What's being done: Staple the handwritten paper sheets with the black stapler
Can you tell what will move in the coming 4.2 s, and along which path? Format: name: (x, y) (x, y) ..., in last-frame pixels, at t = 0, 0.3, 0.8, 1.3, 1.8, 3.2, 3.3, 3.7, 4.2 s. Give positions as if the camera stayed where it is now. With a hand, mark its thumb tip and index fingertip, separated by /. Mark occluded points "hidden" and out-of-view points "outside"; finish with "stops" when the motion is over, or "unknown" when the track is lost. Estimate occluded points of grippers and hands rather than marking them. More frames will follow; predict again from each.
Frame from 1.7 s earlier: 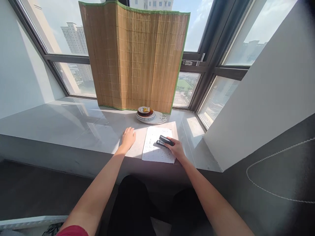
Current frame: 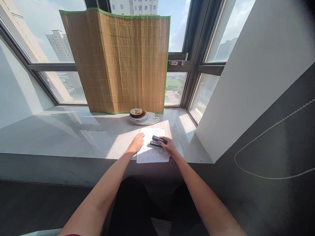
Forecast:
left hand: (143, 139)/(147, 135) (143, 139)/(146, 134) (143, 139)/(147, 136) (140, 140)/(146, 133) (140, 141)/(146, 134) (142, 132)/(144, 130) (142, 132)/(147, 133) (146, 135)/(147, 133) (144, 133)/(144, 133)
right hand: (159, 141)/(157, 139) (159, 141)/(158, 138) (166, 135)/(162, 138) (167, 137)/(163, 138) (166, 138)/(163, 139) (162, 141)/(157, 136) (161, 142)/(155, 138) (158, 145)/(151, 144) (158, 141)/(160, 139)

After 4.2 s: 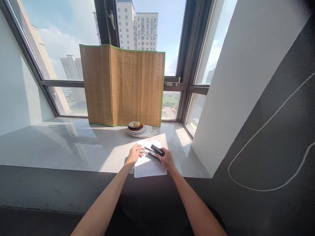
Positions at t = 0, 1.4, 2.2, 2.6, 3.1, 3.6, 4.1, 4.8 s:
left hand: (141, 145)/(142, 145) (135, 144)/(135, 146) (131, 147)/(136, 145) (136, 145)/(137, 144) (144, 147)/(146, 147) (146, 147)/(146, 145) (147, 151)/(148, 151) (149, 152)/(149, 153)
right hand: (155, 153)/(157, 152) (167, 147)/(166, 149) (172, 147)/(170, 148) (167, 147)/(165, 149) (159, 156)/(158, 153) (160, 156)/(159, 153) (160, 156)/(159, 152) (163, 153)/(161, 150)

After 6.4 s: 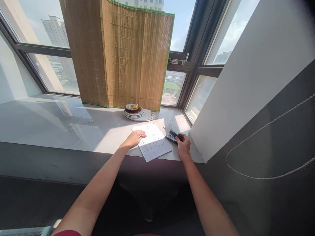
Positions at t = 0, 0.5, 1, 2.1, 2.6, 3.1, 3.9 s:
black stapler: (175, 137) (177, 136) (171, 136) (166, 137) (163, 134) (160, 132) (159, 131)
handwritten paper sheets: (152, 141) (135, 148) (144, 155) (153, 163) (154, 161) (151, 160) (150, 156)
left hand: (143, 137)/(147, 138) (142, 143)/(143, 141) (147, 141)/(146, 135) (155, 144)/(156, 141) (155, 146)/(160, 142) (153, 144)/(157, 141) (151, 142)/(155, 138)
right hand: (176, 136)/(177, 135) (178, 135)/(180, 134) (173, 136)/(173, 134) (168, 138)/(164, 133) (165, 136)/(161, 132) (161, 134)/(157, 128) (161, 132)/(155, 127)

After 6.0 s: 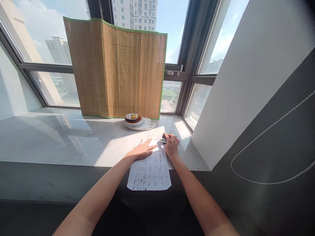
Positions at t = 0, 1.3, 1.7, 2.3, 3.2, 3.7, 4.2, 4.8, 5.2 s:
black stapler: (167, 139) (155, 146) (155, 143) (155, 144) (152, 146) (156, 148) (144, 147) stops
handwritten paper sheets: (149, 165) (146, 164) (148, 160) (147, 155) (147, 155) (152, 157) (138, 158) (123, 159) (139, 159)
left hand: (152, 152)/(157, 146) (140, 143)/(144, 140) (138, 142)/(142, 140) (139, 145)/(144, 144) (138, 145)/(144, 145) (134, 143)/(139, 140) (130, 143)/(135, 139) (108, 142)/(112, 141) (111, 142)/(114, 142)
right hand: (168, 143)/(163, 135) (153, 148)/(154, 146) (154, 146)/(155, 144) (152, 147)/(154, 146) (159, 138)/(158, 142) (158, 144)/(162, 150) unknown

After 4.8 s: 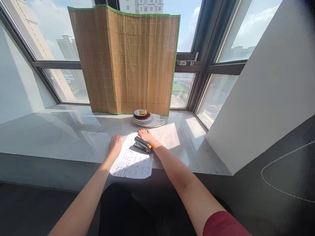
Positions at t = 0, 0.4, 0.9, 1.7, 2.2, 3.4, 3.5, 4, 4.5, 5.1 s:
black stapler: (143, 145) (143, 145) (143, 145) (143, 145) (160, 145) (164, 145) (164, 145) (165, 145) (156, 145) (162, 146)
handwritten paper sheets: (133, 156) (149, 157) (159, 158) (154, 160) (158, 159) (160, 156) (160, 156) (156, 156) (159, 155) (159, 155)
left hand: (117, 139)/(121, 138) (120, 139)/(123, 139) (125, 140)/(124, 140) (124, 141)/(124, 140) (145, 152)/(150, 148) (140, 137)/(146, 134) (140, 137)/(146, 134) (138, 137)/(145, 138) (139, 137)/(145, 138) (140, 140)/(143, 137)
right hand: (137, 137)/(137, 133) (149, 138)/(147, 135) (156, 141)/(152, 138) (160, 129)/(159, 132) (163, 150)/(162, 146) (174, 144)/(171, 139) (174, 144)/(170, 139) (167, 147)/(166, 145) (161, 151)/(154, 149) (162, 148)/(163, 146)

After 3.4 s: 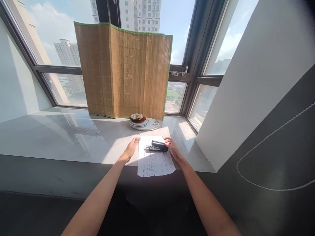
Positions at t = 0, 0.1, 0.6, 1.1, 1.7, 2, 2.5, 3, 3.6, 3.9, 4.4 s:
black stapler: (158, 146) (158, 146) (158, 146) (149, 146) (156, 147) stops
left hand: (137, 138)/(142, 136) (136, 138)/(142, 136) (134, 139)/(141, 140) (135, 139)/(140, 140) (136, 142)/(139, 139) (136, 139)/(139, 140) (146, 144)/(145, 149) (142, 142)/(141, 144) (142, 143)/(143, 143) (136, 139)/(138, 139) (137, 139)/(138, 141)
right hand: (167, 145)/(164, 140) (167, 145)/(164, 141) (161, 147)/(159, 146) (155, 151)/(149, 149) (156, 148)/(157, 147) (157, 148)/(159, 146) (144, 146)/(142, 148) (172, 138)/(173, 139) (170, 134)/(169, 135) (159, 142)/(159, 142) (156, 149)/(156, 146)

